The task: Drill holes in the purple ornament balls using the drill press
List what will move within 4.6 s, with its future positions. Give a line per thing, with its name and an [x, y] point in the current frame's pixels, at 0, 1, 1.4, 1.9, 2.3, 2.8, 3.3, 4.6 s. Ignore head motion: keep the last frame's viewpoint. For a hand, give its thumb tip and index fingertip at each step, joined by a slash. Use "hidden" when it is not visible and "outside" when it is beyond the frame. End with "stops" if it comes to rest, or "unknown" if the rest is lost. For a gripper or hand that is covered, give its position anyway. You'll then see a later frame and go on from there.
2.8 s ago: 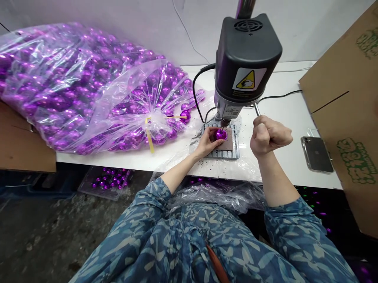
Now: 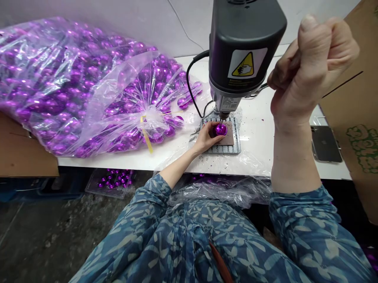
purple ornament ball: [221, 129] [221, 130] [221, 129] [214, 160] hidden hidden hidden hidden
purple ornament ball: [183, 103] [183, 103] [183, 103] [183, 103] [183, 103] [186, 98] [207, 127] [217, 126]
drill press feed lever: [269, 84] [261, 99] [260, 98] [272, 79] [270, 79] [269, 77] [269, 82] [270, 82]
left hand: [225, 136]/[220, 125] [226, 136]/[220, 125] [226, 136]/[220, 125] [222, 169]/[217, 155] [197, 137]/[199, 134] [191, 104]/[190, 95] [206, 125]/[206, 124] [219, 130]/[215, 120]
right hand: [335, 16]/[306, 63] [273, 107]/[276, 121] [273, 106]/[275, 122] [290, 7]/[306, 54] [297, 6]/[309, 59] outside/[307, 63] [330, 3]/[308, 58] [344, 5]/[307, 57]

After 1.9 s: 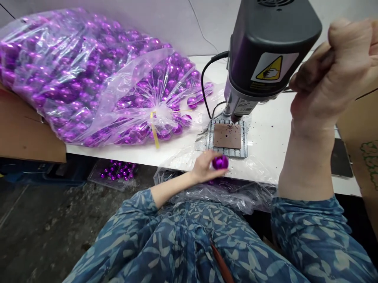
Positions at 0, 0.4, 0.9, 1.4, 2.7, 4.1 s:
purple ornament ball: [193, 102] [193, 102] [197, 98] [217, 129] [227, 129] [230, 132]
drill press feed lever: [293, 86] [292, 86] [293, 84] [292, 89] [294, 90] [280, 103]
left hand: [227, 172]/[223, 158] [204, 137]/[206, 135] [201, 104]/[201, 96] [215, 127]/[215, 126] [227, 133]/[224, 123] [233, 139]/[228, 128]
right hand: [325, 14]/[335, 64] [335, 14]/[337, 69] [370, 9]/[335, 73] outside/[337, 68] outside/[335, 67] [310, 100]/[304, 124]

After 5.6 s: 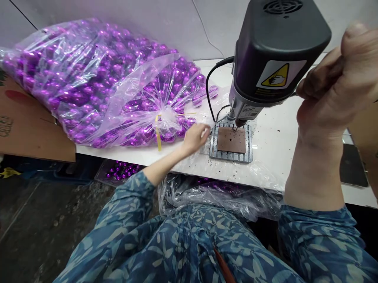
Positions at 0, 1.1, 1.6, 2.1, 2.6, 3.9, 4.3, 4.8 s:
purple ornament ball: [197, 101] [202, 125] [225, 137] [232, 135] [234, 136] [233, 136] [220, 188] hidden
drill press feed lever: [299, 92] [298, 94] [300, 97] [302, 97] [298, 100] [294, 100] [299, 89] [299, 91]
left hand: [209, 132]/[210, 132] [200, 118]/[205, 124] [226, 136]/[223, 129] [235, 141]/[231, 130] [237, 143]/[231, 131] [237, 142]/[231, 131] [226, 202]/[225, 184] [195, 120]/[197, 116]
right hand: [355, 16]/[343, 69] [368, 16]/[340, 75] outside/[345, 76] outside/[342, 76] outside/[334, 88] [328, 58]/[328, 101] [342, 22]/[347, 61] [350, 20]/[342, 69]

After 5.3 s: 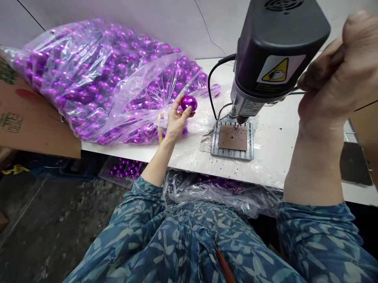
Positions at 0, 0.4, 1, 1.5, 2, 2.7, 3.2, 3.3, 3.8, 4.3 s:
purple ornament ball: [188, 104] [216, 128] [232, 131] [232, 132] [231, 130] [234, 134] stops
drill press feed lever: [301, 87] [300, 88] [300, 89] [299, 88] [299, 89] [299, 90] [295, 98] [293, 99] [286, 105] [282, 110]
left hand: [191, 104]/[189, 95] [214, 124]/[216, 119] [234, 137]/[231, 127] [234, 138]/[230, 128] [232, 133]/[228, 125] [236, 140]/[233, 128] stops
right hand: [349, 14]/[343, 56] outside/[348, 60] outside/[348, 63] outside/[349, 62] [361, 17]/[351, 59] [357, 18]/[349, 56] [357, 55]/[328, 93] [348, 66]/[324, 102] [312, 108]/[313, 126] [293, 123]/[294, 134]

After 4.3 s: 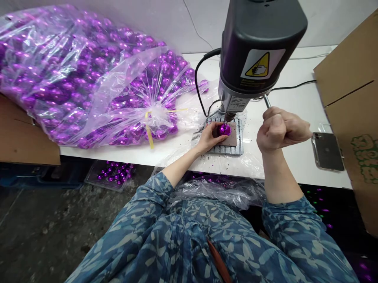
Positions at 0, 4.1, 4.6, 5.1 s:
purple ornament ball: hidden [187, 109] [203, 129] [219, 125]
drill press feed lever: [268, 105] hidden hidden [282, 85]
left hand: [228, 136]/[223, 125] [190, 108]/[189, 102] [200, 125]/[202, 121] [220, 128]/[219, 118]

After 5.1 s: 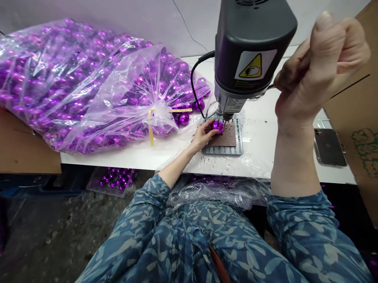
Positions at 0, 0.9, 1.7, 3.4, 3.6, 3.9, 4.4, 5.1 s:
purple ornament ball: hidden hidden hidden hidden hidden [186, 107] [203, 129] [211, 127]
drill press feed lever: [276, 85] [276, 85] [267, 100] hidden hidden [275, 86] [275, 89] [275, 90]
left hand: [218, 129]/[217, 119] [227, 139]/[224, 125] [227, 138]/[224, 125] [205, 165]/[208, 164] [191, 123]/[192, 118] [192, 122]/[190, 114] [196, 123]/[201, 123] [213, 128]/[207, 121]
right hand: outside/[316, 63] [333, 20]/[310, 67] [284, 104]/[283, 119] unknown

